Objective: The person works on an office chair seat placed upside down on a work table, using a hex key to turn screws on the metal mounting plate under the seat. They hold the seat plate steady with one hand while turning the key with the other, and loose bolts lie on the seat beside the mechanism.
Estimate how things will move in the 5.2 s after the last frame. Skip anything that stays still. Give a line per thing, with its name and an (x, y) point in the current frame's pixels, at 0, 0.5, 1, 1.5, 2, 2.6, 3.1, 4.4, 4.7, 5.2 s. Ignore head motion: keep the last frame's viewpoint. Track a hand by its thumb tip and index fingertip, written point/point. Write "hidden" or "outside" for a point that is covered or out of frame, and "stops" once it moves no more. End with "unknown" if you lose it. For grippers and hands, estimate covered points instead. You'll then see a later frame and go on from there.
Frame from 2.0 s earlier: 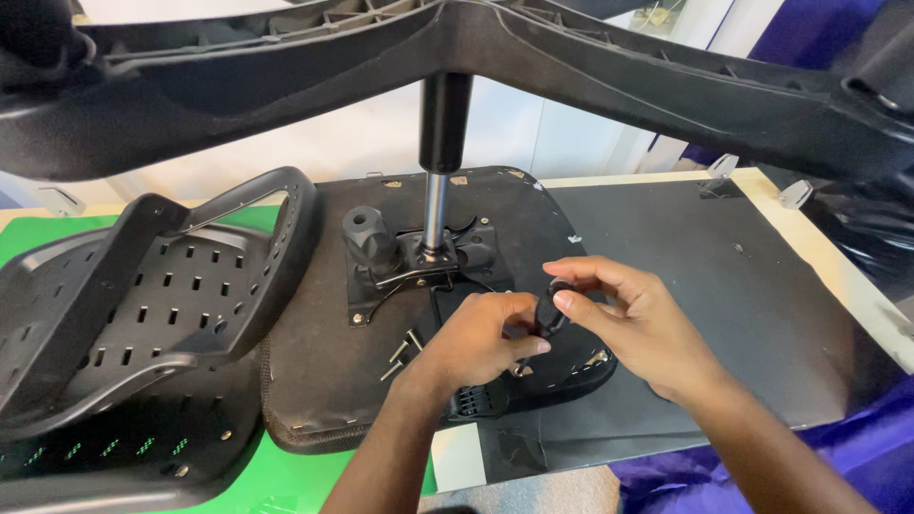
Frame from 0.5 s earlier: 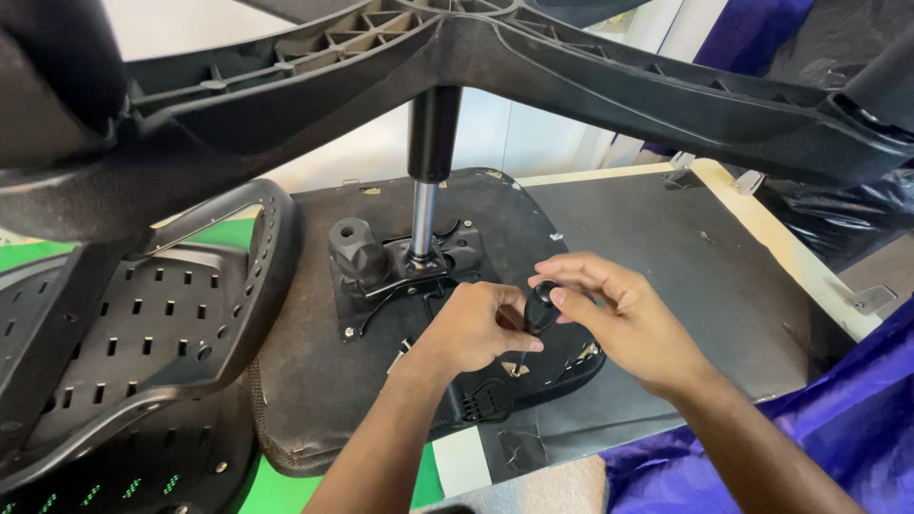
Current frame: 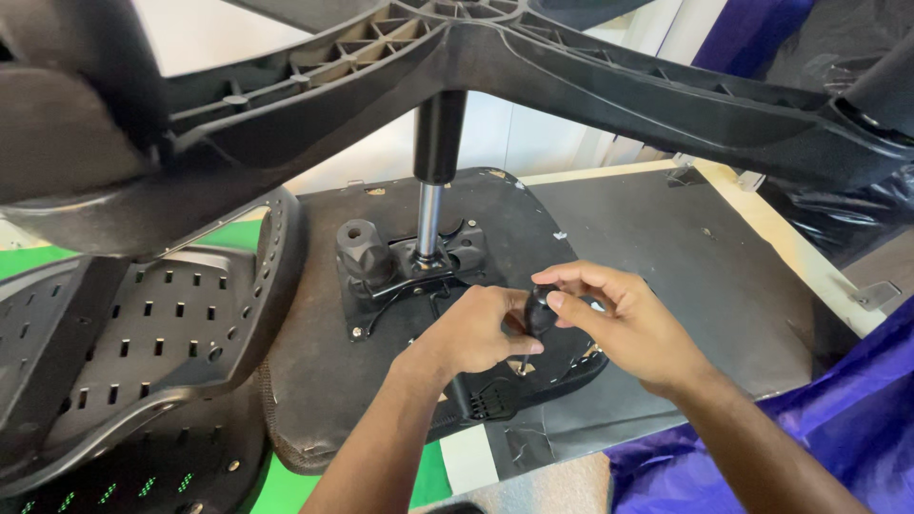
left hand: (539, 352)/(536, 326) (546, 356)/(524, 340) (541, 353)/(535, 330) (545, 351)/(540, 328) (553, 354)/(524, 337) (551, 355)/(525, 339) (550, 355)/(520, 342) (564, 347)/(537, 337) (563, 355)/(553, 324) (568, 356)/(535, 341)
right hand: (554, 302)/(536, 285) (552, 298)/(533, 285) (564, 290)/(538, 285) (551, 296)/(528, 284) (551, 292)/(535, 282) (555, 292)/(548, 284) (554, 295)/(532, 281) (572, 289)/(562, 278) (570, 297)/(550, 281) (567, 298)/(555, 285)

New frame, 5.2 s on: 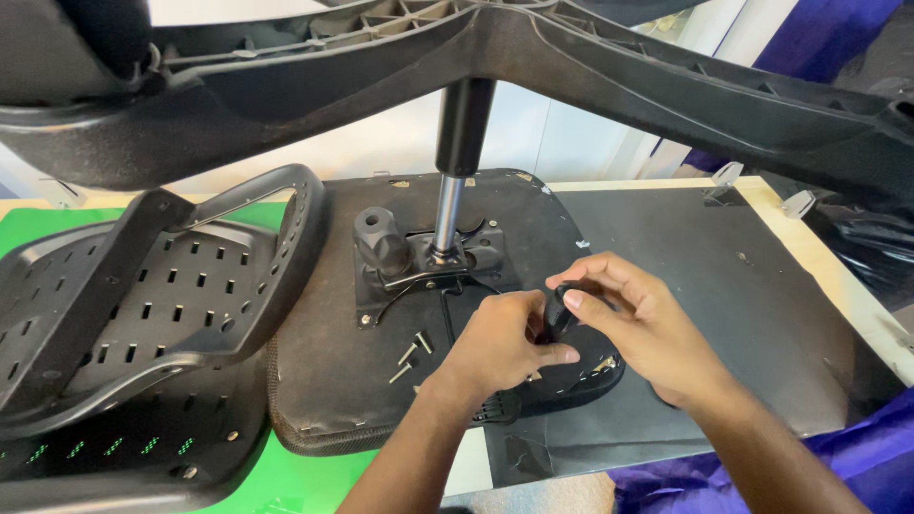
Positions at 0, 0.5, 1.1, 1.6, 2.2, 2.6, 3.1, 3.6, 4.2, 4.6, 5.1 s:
right hand: (574, 298)/(563, 285) (573, 300)/(557, 275) (567, 304)/(549, 287) (566, 306)/(554, 290) (566, 303)/(557, 295) (568, 309)/(545, 293) (570, 306)/(554, 297) (566, 309)/(555, 287) (564, 308)/(548, 290) (562, 306)/(549, 293) (563, 303)/(557, 286)

